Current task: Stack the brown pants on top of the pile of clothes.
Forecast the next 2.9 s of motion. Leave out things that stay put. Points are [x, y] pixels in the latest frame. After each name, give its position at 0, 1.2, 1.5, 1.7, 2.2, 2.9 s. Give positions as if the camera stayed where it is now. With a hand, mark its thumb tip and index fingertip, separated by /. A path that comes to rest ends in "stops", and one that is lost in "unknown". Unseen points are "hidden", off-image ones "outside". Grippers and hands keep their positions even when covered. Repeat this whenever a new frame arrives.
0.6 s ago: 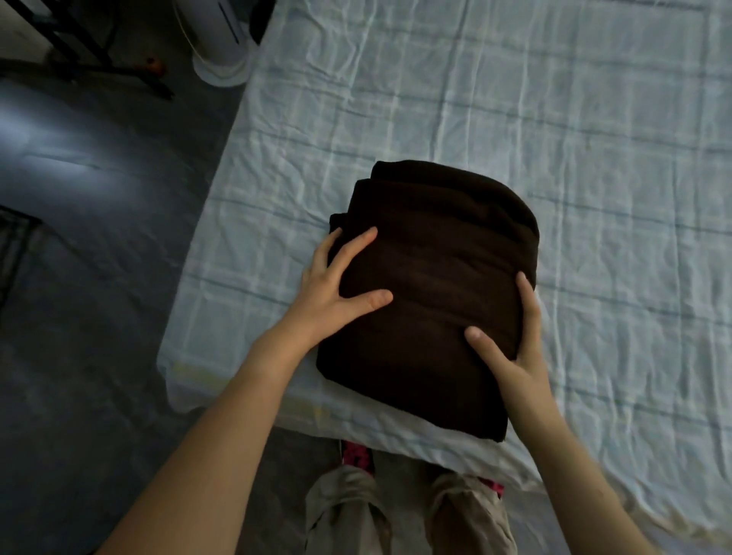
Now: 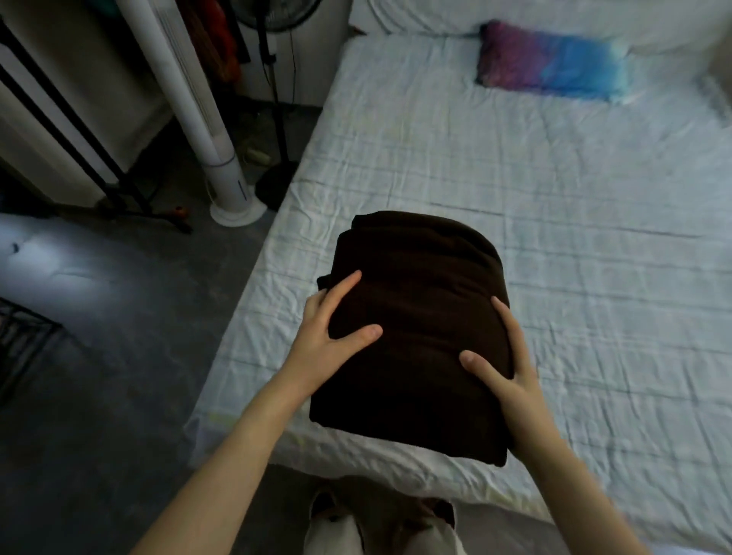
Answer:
folded brown pants: [414, 334] outside outside outside outside outside
left hand: [381, 327]/[357, 270] outside outside outside outside outside

